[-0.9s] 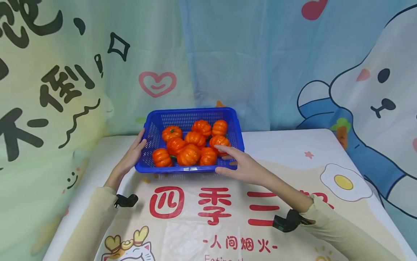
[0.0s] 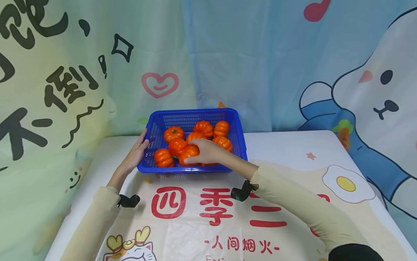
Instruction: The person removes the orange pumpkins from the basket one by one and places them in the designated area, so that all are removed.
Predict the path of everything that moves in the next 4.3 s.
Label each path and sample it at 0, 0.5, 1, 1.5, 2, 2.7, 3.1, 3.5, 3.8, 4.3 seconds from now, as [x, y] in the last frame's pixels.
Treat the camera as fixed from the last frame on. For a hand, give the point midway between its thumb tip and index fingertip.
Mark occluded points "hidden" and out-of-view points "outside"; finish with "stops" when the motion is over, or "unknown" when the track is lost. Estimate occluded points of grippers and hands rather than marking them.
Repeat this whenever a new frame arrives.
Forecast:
small orange pumpkin: [189, 155] [204, 152] [256, 147] [279, 134] [278, 133] [273, 134] [271, 134] [274, 138] [272, 138] [269, 140]
right hand: [193, 151] [208, 147] [261, 143] [287, 132] [285, 131] [277, 131] [274, 132] [278, 135] [274, 134] [274, 135]

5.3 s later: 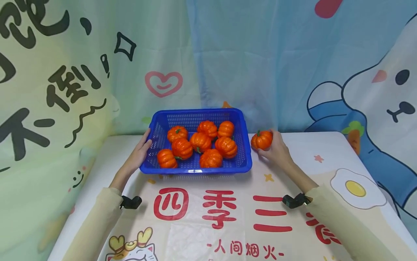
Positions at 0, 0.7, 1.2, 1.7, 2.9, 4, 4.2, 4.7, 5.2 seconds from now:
small orange pumpkin: [207, 130] [207, 130] [207, 130] [207, 130] [204, 130] [238, 146] [269, 159] [298, 150] [304, 134]
right hand: [267, 140] [270, 142] [270, 140] [267, 157] [209, 130] [244, 149] [274, 163] [301, 152] [310, 134]

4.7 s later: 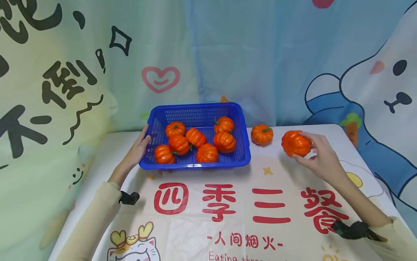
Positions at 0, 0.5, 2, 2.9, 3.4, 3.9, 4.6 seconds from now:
small orange pumpkin: [296, 144] [302, 127] [305, 130] [304, 138] [288, 135] stops
right hand: [300, 145] [308, 127] [310, 130] [311, 134] [294, 133] stops

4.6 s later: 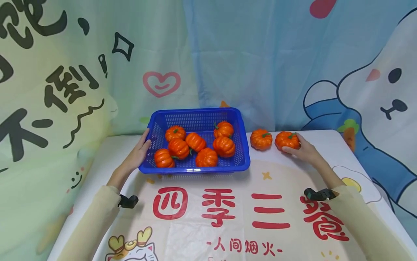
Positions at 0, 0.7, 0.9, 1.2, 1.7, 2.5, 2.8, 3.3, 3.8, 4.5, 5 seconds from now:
right hand: [293, 140] [293, 140] [293, 139] [293, 140] [292, 139] [277, 150] [267, 163] [248, 175] [209, 148] [180, 126] [180, 132]

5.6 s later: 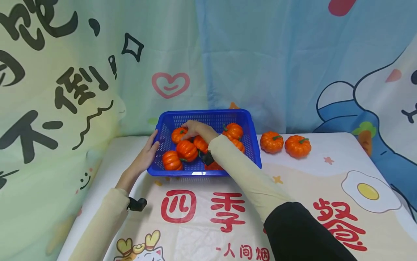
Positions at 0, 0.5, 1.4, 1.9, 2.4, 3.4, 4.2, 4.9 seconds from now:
small orange pumpkin: [180, 136] [181, 135] [207, 125] [255, 161] [292, 164] [323, 144] [324, 143] [327, 145]
right hand: [186, 134] [187, 133] [213, 123] [260, 157] [297, 159] [327, 138] [330, 140] [323, 141]

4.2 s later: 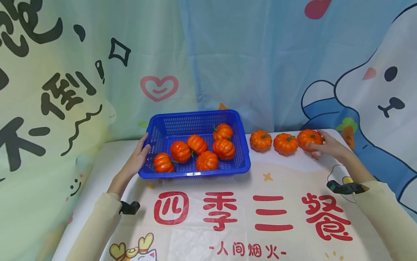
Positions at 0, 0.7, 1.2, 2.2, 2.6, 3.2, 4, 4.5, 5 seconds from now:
small orange pumpkin: [223, 149] [223, 149] [223, 149] [223, 149] [223, 149] [218, 147] [222, 147] [262, 159] [273, 156]
right hand: [315, 137] [308, 137] [284, 156] [251, 170] [230, 154] [219, 143] [224, 143] [263, 156] [277, 147]

